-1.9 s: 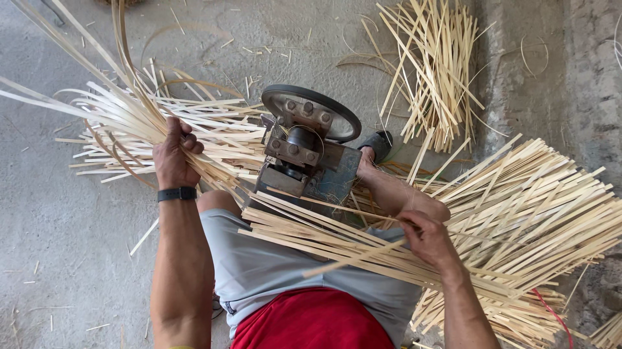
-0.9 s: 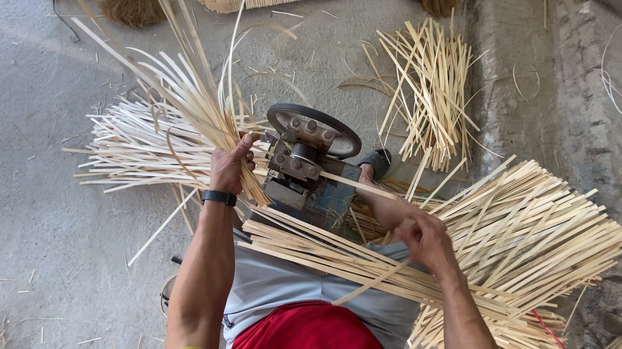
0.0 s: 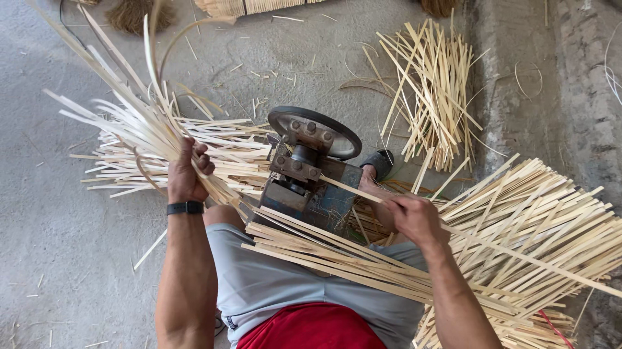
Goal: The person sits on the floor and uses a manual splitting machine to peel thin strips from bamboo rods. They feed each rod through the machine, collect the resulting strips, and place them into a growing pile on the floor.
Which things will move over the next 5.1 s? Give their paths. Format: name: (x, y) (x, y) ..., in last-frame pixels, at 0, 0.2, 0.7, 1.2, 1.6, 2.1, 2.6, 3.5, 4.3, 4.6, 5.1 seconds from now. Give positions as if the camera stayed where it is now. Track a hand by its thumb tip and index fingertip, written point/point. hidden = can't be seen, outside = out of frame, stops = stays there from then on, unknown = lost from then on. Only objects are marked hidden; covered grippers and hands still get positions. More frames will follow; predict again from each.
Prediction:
large bunch of thin peeled bamboo strips: (155, 131) (168, 132) (177, 132) (191, 127) (203, 124) (203, 118) (173, 117) (200, 122) (204, 124) (192, 137) (195, 121)
flat bamboo slat: (466, 236) (431, 223) hidden hidden hidden hidden hidden hidden hidden hidden hidden
flat bamboo slat: hidden hidden hidden (462, 235) (395, 209) hidden hidden hidden hidden hidden hidden
flat bamboo slat: hidden hidden hidden hidden hidden hidden (425, 259) (388, 206) hidden hidden hidden
flat bamboo slat: hidden hidden hidden hidden hidden hidden hidden hidden (424, 256) (468, 240) (368, 194)
left hand: (185, 135)/(196, 140) (206, 146)/(208, 147) (212, 145)/(214, 149) (226, 147)/(228, 150) (248, 142)/(245, 143) (237, 133)/(246, 140) (207, 123)/(213, 128) (239, 140)/(238, 137) (251, 146)/(247, 149) (242, 152)/(237, 157) (245, 144)/(240, 146)
right hand: (384, 203)/(386, 198) (358, 195)/(359, 191) (363, 248)/(365, 241) (437, 227)/(442, 230) (390, 209)/(393, 207) (358, 256)/(361, 254) (384, 246)/(384, 239) (400, 214)/(401, 208) (385, 249)/(384, 247) (430, 233)/(431, 225) (388, 206)/(392, 199)

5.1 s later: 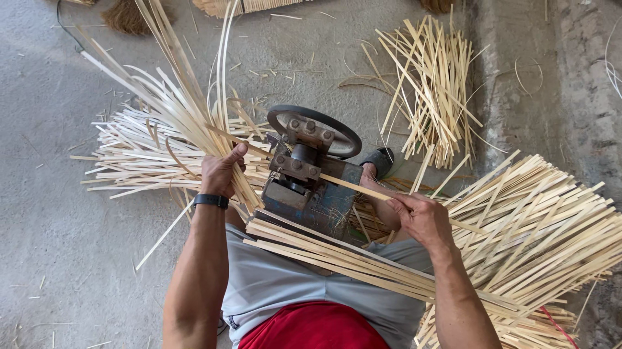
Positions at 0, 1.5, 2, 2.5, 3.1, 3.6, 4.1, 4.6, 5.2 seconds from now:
large bunch of thin peeled bamboo strips: (194, 121) (181, 124) (200, 120) (163, 117) (195, 120) (169, 115) (153, 125) (169, 131) (172, 122)
flat bamboo slat: hidden (458, 232) (336, 182) hidden hidden hidden hidden hidden hidden
flat bamboo slat: hidden hidden hidden (460, 232) (380, 198) hidden hidden hidden hidden
flat bamboo slat: hidden hidden hidden hidden hidden hidden (441, 236) (462, 240) (454, 209)
left hand: (245, 143)/(240, 145) (224, 140)/(221, 138) (246, 136)/(247, 140) (206, 125)/(210, 134) (241, 135)/(240, 137) (208, 125)/(212, 129) (192, 132)/(192, 134) (207, 140)/(205, 140) (210, 141)/(211, 141)
right hand: (389, 203)/(393, 197) (411, 222)/(416, 217) (383, 224)/(388, 213) (430, 223)/(429, 219) (392, 207)/(394, 198) (373, 251)/(377, 249) (428, 239)/(430, 233) (465, 241)/(464, 241) (460, 218)/(461, 208)

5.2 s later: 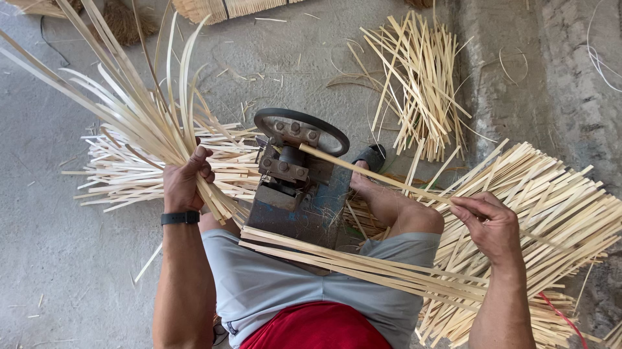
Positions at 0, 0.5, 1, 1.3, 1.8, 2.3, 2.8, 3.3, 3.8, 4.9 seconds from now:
large bunch of thin peeled bamboo strips: (160, 131) (151, 111) (473, 152) (496, 162) (517, 67) hidden hidden hidden hidden hidden
flat bamboo slat: (447, 201) (530, 152) hidden hidden hidden hidden hidden hidden hidden hidden
flat bamboo slat: hidden hidden hidden hidden hidden hidden hidden (421, 234) (415, 208) hidden
left hand: (200, 148)/(201, 148) (212, 146)/(214, 147) (423, 259)/(415, 219) (434, 278)/(421, 217) (344, 279)/(329, 240) (301, 264)/(304, 275) (305, 256)/(308, 255) (268, 233)/(273, 234) (235, 160)/(231, 155) (201, 141)/(214, 144)
right hand: (453, 209)/(454, 199) (524, 170)/(510, 169) (476, 164)/(454, 143) (476, 169)/(473, 160) (550, 25)/(605, 17) (341, 269)/(343, 257) (361, 245)/(364, 241) (401, 235)/(403, 233) (389, 207)/(390, 202) (388, 206)/(390, 199)

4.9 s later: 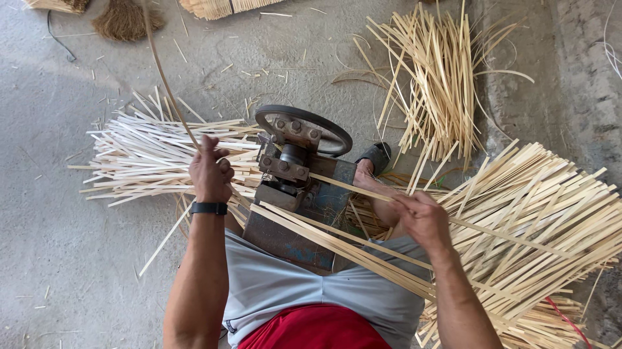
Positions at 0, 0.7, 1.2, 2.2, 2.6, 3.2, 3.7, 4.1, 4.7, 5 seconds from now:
small bunch of thin peeled bamboo strips: (175, 105) (172, 120) (166, 127) (153, 119) (191, 119) (186, 143) (216, 184) (142, 190) (180, 196) (176, 207)
bunch of flat bamboo slats: (369, 260) (369, 260) (369, 260) (369, 260) (369, 260) (370, 262) (365, 260) (369, 260) (379, 269) (376, 265)
flat bamboo slat: hidden (419, 247) (450, 221) hidden hidden hidden hidden hidden hidden hidden
flat bamboo slat: hidden hidden hidden (450, 238) (427, 213) hidden hidden hidden hidden hidden
left hand: (203, 137)/(217, 141) (211, 132)/(217, 131) (183, 136)/(198, 134) (169, 141)/(178, 132) (223, 141)/(223, 139) (219, 157)/(219, 164) (258, 181)/(258, 188) (162, 181)/(179, 180) (201, 178)/(205, 181) (192, 199)/(193, 197)
right hand: (391, 206)/(394, 199) (384, 244)/(383, 242) (410, 215)/(413, 208) (418, 237)/(419, 232) (386, 204)/(391, 197) (363, 252)/(367, 242) (367, 256)/(371, 249) (377, 261)/(381, 257) (389, 270)/(396, 271) (390, 267)/(396, 270)

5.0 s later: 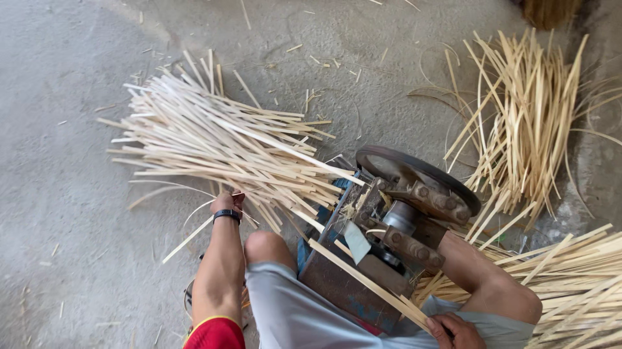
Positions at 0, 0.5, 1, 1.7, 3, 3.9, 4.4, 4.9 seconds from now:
small bunch of thin peeled bamboo strips: (209, 194) (93, 211) (51, 259) (56, 287) (72, 322) (247, 160) (263, 134) (227, 149)
bunch of flat bamboo slats: (413, 312) (411, 302) (412, 310) (413, 312) (422, 334) (422, 334) hidden hidden
flat bamboo slat: hidden hidden hidden hidden (449, 305) (482, 273) hidden hidden
flat bamboo slat: hidden hidden hidden hidden hidden hidden (429, 322) (522, 299)
left hand: (227, 188)/(229, 186) (125, 204)/(127, 206) (72, 245)/(79, 242) (71, 270)/(78, 264) (82, 308)/(95, 299) (283, 179)/(281, 171) (286, 144)/(296, 147) (245, 148)/(257, 151)
right hand: (426, 317)/(429, 319) (415, 297)/(416, 296) (404, 297)/(407, 293) (405, 295)/(409, 291) (437, 299)/(436, 292) (463, 266)/(465, 254) (402, 309)/(401, 305) (502, 291)/(508, 284)

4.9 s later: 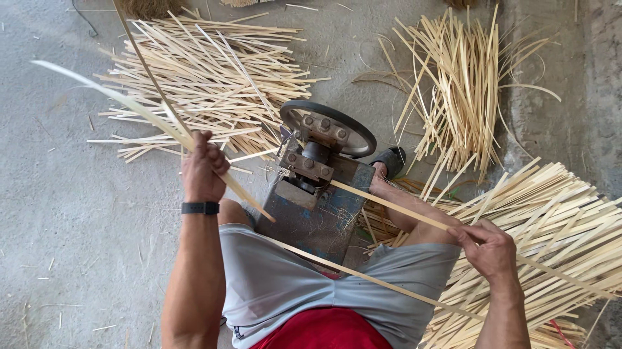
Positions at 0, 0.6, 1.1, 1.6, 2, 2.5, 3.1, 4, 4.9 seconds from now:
small bunch of thin peeled bamboo strips: (180, 134) (212, 130) (227, 127) (170, 121) (193, 124) (222, 116) (368, 90) hidden hidden
flat bamboo slat: (471, 238) (460, 233) (346, 178) hidden hidden hidden hidden hidden hidden
flat bamboo slat: (384, 284) (384, 284) (384, 284) (463, 250) (414, 213) hidden hidden hidden hidden
left hand: (195, 131)/(208, 135) (234, 133)/(239, 139) (245, 127)/(254, 131) (185, 121)/(203, 123) (209, 126)/(219, 137) (237, 122)/(249, 128) (361, 126)/(369, 123) (367, 230)/(359, 200) (356, 244)/(349, 219)
right hand: (453, 233)/(459, 227) (421, 215)/(430, 227) (391, 243)/(399, 231) (447, 249)/(444, 248) (411, 212)/(413, 209) (407, 229)/(410, 227) (407, 187)/(416, 157) (518, 213)/(580, 240) (526, 304)/(522, 305)

